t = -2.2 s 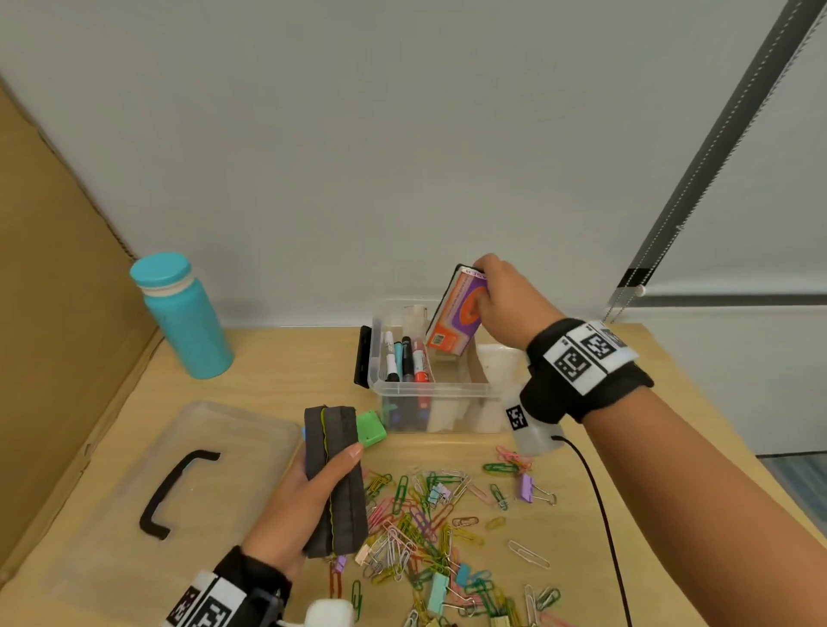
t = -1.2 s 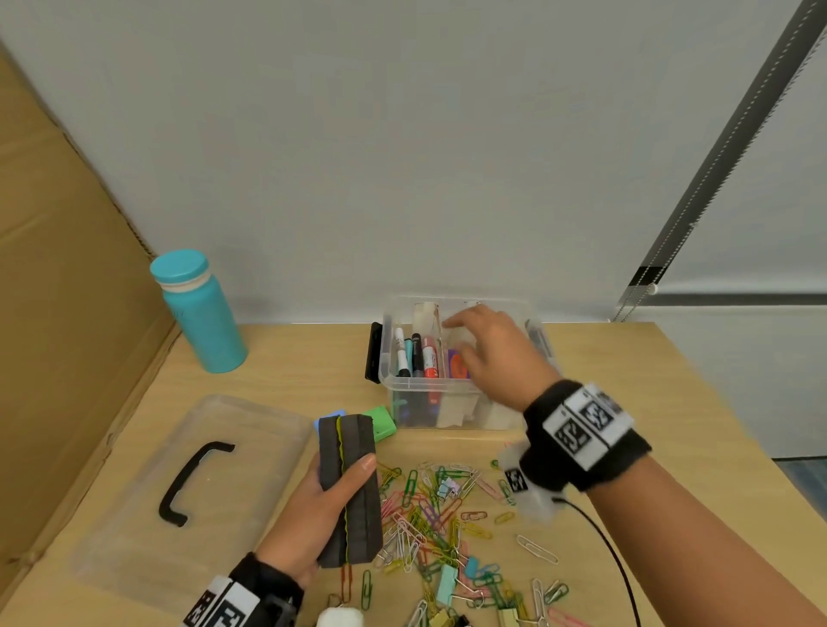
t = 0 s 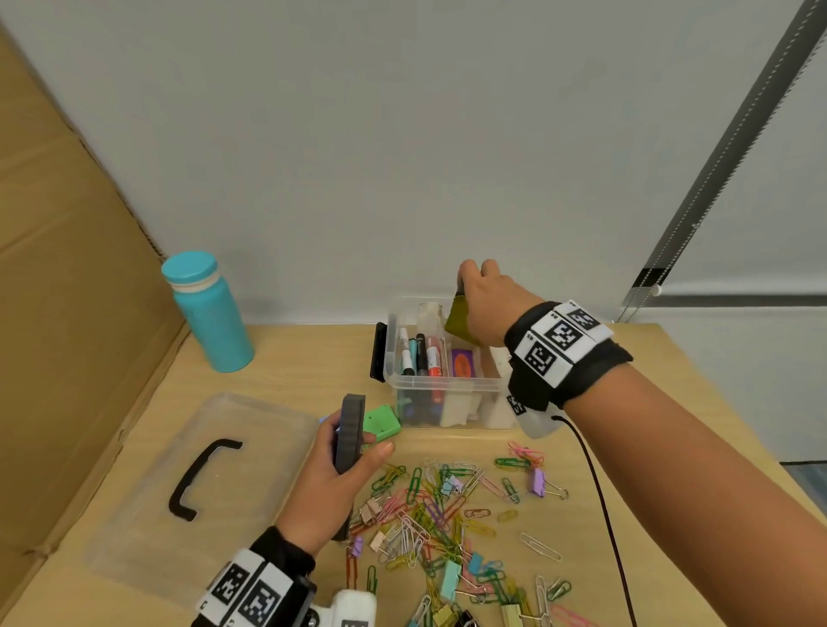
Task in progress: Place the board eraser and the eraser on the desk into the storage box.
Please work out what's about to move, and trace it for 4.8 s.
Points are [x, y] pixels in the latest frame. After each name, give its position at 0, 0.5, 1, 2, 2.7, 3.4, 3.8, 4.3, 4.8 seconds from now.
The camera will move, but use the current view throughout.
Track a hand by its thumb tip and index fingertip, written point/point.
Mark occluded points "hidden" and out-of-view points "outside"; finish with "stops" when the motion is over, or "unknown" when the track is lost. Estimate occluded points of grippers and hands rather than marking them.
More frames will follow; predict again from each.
yellow board eraser: [459, 317] [461, 346] [465, 368] [465, 368] hidden hidden hidden hidden hidden
blue board eraser: [348, 450] [346, 455] [352, 453] [473, 329] [471, 367] stops
small green eraser case: [381, 423] [381, 423] [381, 423] [381, 423] [378, 428] [375, 433] [368, 445] [361, 458] [484, 317]
small blue eraser case: [333, 420] [333, 420] [333, 420] [333, 420] [333, 420] [345, 435] [336, 435] [315, 429] [322, 410]
left hand: [384, 445]/[367, 418] [387, 454]/[370, 423] [391, 454]/[376, 421] [408, 361]/[395, 329] [395, 368]/[390, 341] [344, 450]/[347, 406] [339, 450]/[333, 406] [327, 445]/[310, 396] [331, 425]/[312, 376]
right hand: [476, 314]/[465, 288] [469, 334]/[460, 321] [457, 326]/[450, 307] [476, 306]/[472, 294] [469, 342]/[466, 328] [398, 422]/[378, 412] [371, 449]/[357, 402] [382, 476]/[364, 440] [470, 322]/[484, 307]

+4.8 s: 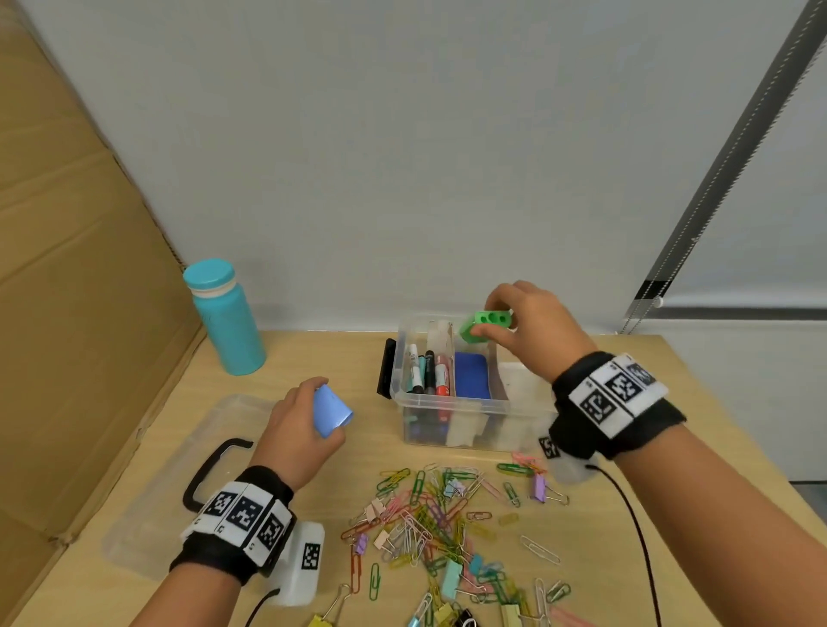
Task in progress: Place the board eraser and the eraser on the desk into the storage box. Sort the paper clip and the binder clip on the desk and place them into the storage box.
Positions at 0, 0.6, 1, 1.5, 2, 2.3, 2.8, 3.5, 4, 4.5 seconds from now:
small green eraser case: [486, 323] [470, 383] stops
small blue eraser case: [331, 410] [328, 417] [343, 409] [485, 330] [466, 339] [466, 351] [467, 354] [471, 361] stops
left hand: [339, 426]/[322, 378] [338, 434]/[322, 385] [357, 430]/[343, 376] [473, 358]/[455, 302] [423, 369]/[412, 332] [424, 367]/[413, 332] [424, 367]/[415, 332] [423, 369]/[416, 334] [476, 447]/[484, 435] [457, 488]/[467, 466]
right hand: [472, 327]/[486, 314] [466, 381]/[469, 361] [480, 345]/[465, 336] [490, 322]/[475, 326] [464, 339]/[477, 328] [469, 361]/[479, 341] [476, 371]/[484, 348] [492, 319]/[479, 316] [552, 483]/[554, 477] [535, 484]/[538, 467]

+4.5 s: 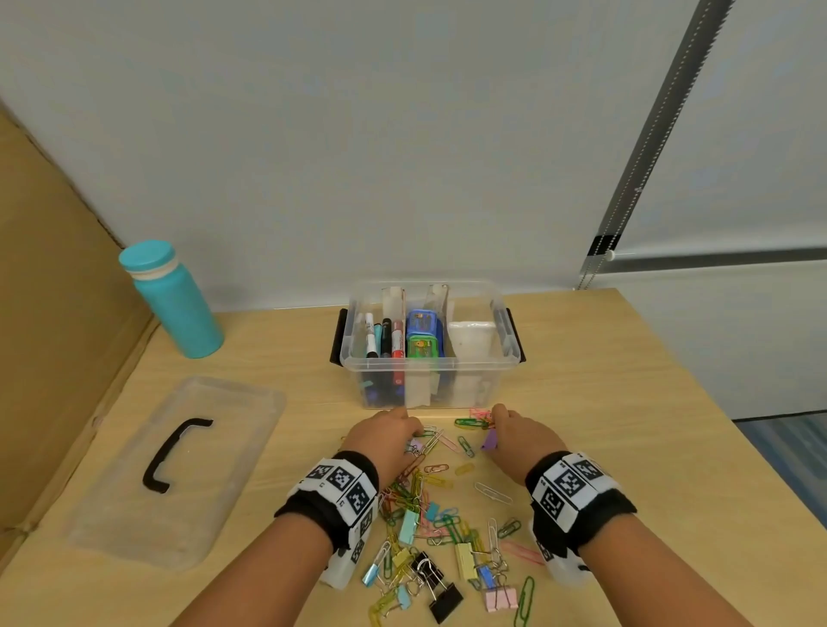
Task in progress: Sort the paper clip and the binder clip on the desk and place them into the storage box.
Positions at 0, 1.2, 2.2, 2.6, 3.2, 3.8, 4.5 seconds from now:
purple binder clip: [491, 440] [457, 498] hidden hidden hidden hidden hidden
mint green binder clip: [408, 526] [409, 521] [396, 410] [391, 403] hidden hidden hidden
left hand: [414, 446]/[424, 424] [406, 531]/[409, 504] [401, 423]/[398, 397] [397, 414]/[392, 391] [463, 312]/[457, 296] [410, 345]/[423, 334] [331, 477]/[333, 467]
right hand: [489, 435]/[493, 419] [436, 512]/[438, 497] [474, 297]/[483, 284] [494, 285]/[481, 271] [489, 340]/[486, 300] [488, 338]/[488, 306] [335, 498]/[346, 472]

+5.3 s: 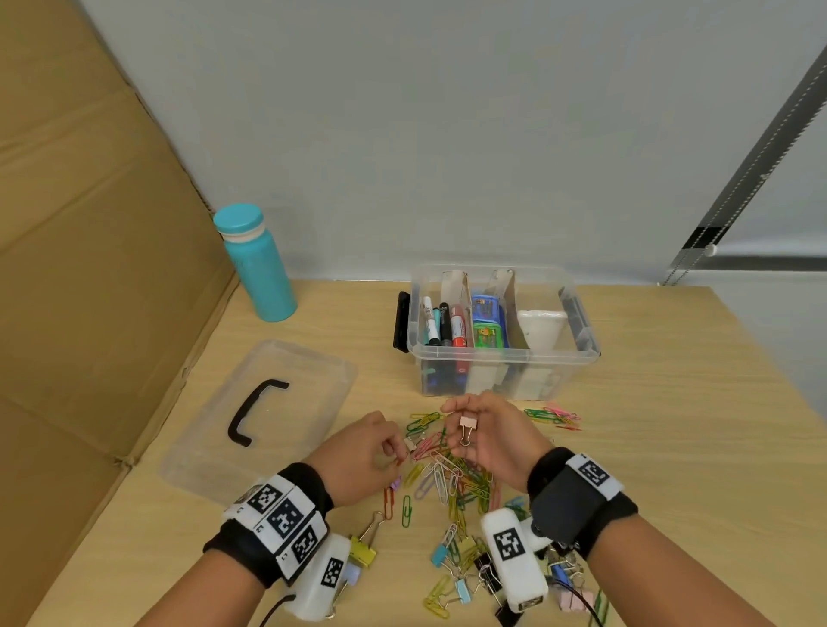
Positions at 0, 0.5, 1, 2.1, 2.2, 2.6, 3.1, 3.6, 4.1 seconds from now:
small lilac binder clip: [394, 485] [393, 483] [404, 433] [558, 283] hidden hidden hidden hidden hidden
yellow binder clip: [362, 553] [362, 553] [362, 553] [362, 553] [362, 553] [362, 553] [362, 553] [360, 554] [424, 461]
pale blue binder clip: [350, 573] [350, 573] [350, 573] hidden hidden hidden hidden hidden [356, 520]
left hand: [400, 465]/[407, 458] [400, 486]/[401, 470] [409, 441]/[406, 429] [554, 282]/[554, 274] [548, 279]/[548, 270] [544, 274]/[555, 267] [406, 419]/[408, 415] [367, 590]/[353, 528] [376, 530]/[382, 493]
right hand: [461, 406]/[441, 411] [409, 441]/[407, 434] [524, 307]/[522, 318] [589, 344]/[591, 318] [588, 346]/[587, 318] [584, 353]/[583, 324] [565, 370]/[583, 328] [376, 552]/[357, 517] [428, 483]/[429, 466]

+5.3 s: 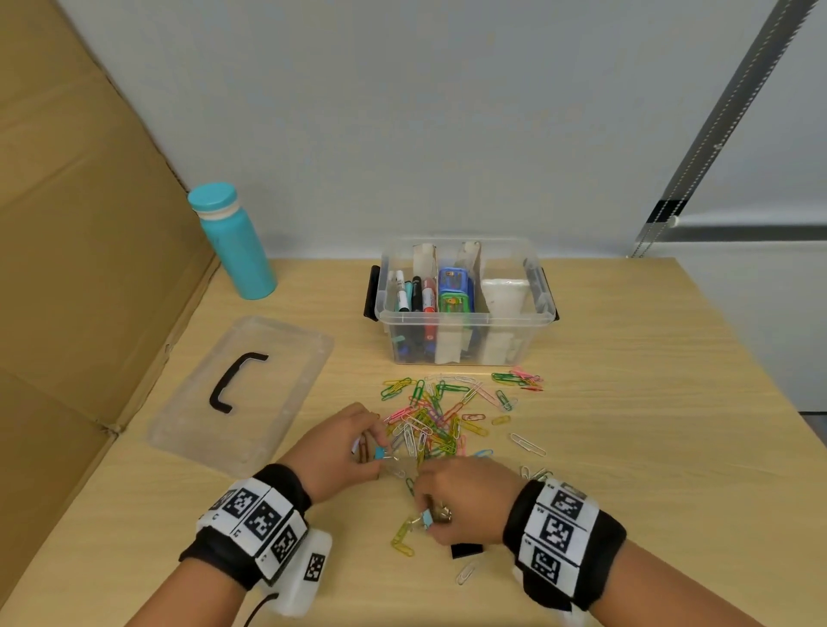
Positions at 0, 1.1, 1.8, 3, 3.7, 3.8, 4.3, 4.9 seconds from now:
pale blue binder clip: [358, 447] [397, 379] hidden hidden hidden hidden hidden hidden
small turquoise binder clip: [380, 454] [413, 374] hidden hidden hidden hidden hidden hidden
large black binder clip: [467, 549] hidden hidden [463, 545] [448, 443] [438, 441] [424, 437] [407, 431]
small black binder clip: [461, 505] [461, 505] [461, 505] [461, 505] [461, 505] [461, 505] [469, 497] [436, 428]
pink binder clip: [531, 537] [531, 537] [531, 537] [531, 537] [531, 537] [531, 537] [525, 535] [539, 454]
small dark blue binder clip: [520, 515] [520, 515] [520, 515] [520, 515] [520, 515] [520, 515] [514, 508] [544, 494]
left hand: [385, 465]/[386, 447] [423, 378]/[429, 366] [509, 267]/[515, 249] [470, 565]/[490, 518] [459, 461]/[452, 433] [453, 457]/[452, 429] [482, 510]/[468, 475] [443, 442]/[440, 425]
right hand: [427, 521]/[422, 504] [536, 267]/[536, 254] [539, 303]/[541, 276] [490, 523]/[486, 473] [528, 468]/[520, 448] [529, 489]/[516, 474] [513, 523]/[527, 518] [540, 444]/[551, 454]

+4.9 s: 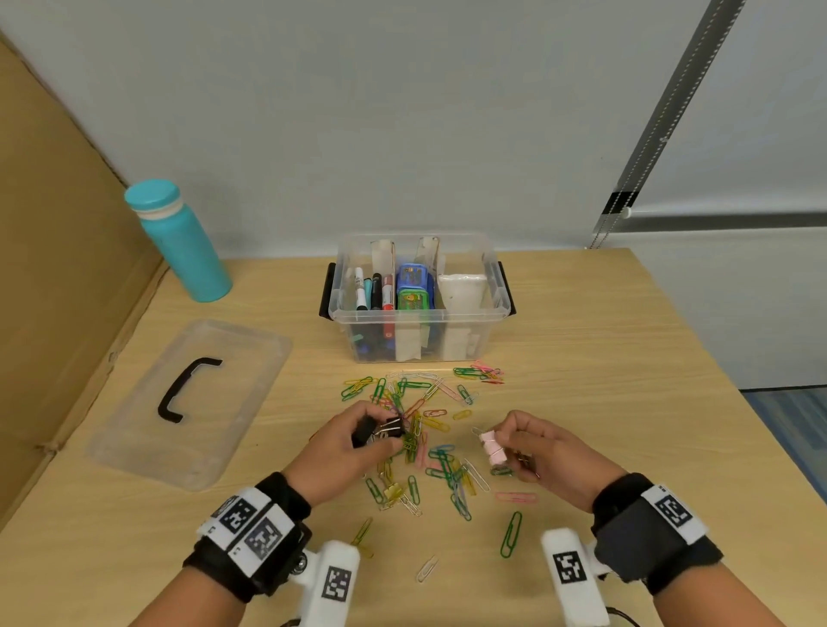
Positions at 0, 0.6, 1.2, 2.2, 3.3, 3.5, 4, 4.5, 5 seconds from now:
large black binder clip: [367, 430] [358, 421] [362, 477] [325, 412] [355, 386] [417, 300] hidden hidden hidden
small black binder clip: [392, 427] [373, 417] hidden hidden hidden hidden hidden hidden hidden
pink binder clip: [494, 447] [551, 458] hidden hidden hidden hidden hidden hidden hidden
small dark blue binder clip: [501, 486] [529, 471] [530, 470] [510, 397] hidden hidden hidden hidden hidden
pile of colored paper clips: [413, 433] [413, 433] [413, 433] [413, 433] [413, 433] [413, 433] [413, 433] [413, 433] [396, 426]
left hand: [399, 441]/[397, 423] [381, 438]/[385, 410] [380, 490]/[387, 478] [353, 423]/[353, 410] [383, 392]/[383, 381] [435, 304]/[435, 290] [461, 262]/[455, 233] [427, 279]/[437, 265] [359, 396]/[353, 361]
right hand: [495, 437]/[506, 446] [524, 431]/[526, 433] [522, 484]/[532, 469] [502, 406]/[507, 399] [484, 268]/[491, 247] [486, 294]/[499, 262] [483, 294]/[498, 264] [478, 294]/[497, 266] [460, 398]/[472, 364]

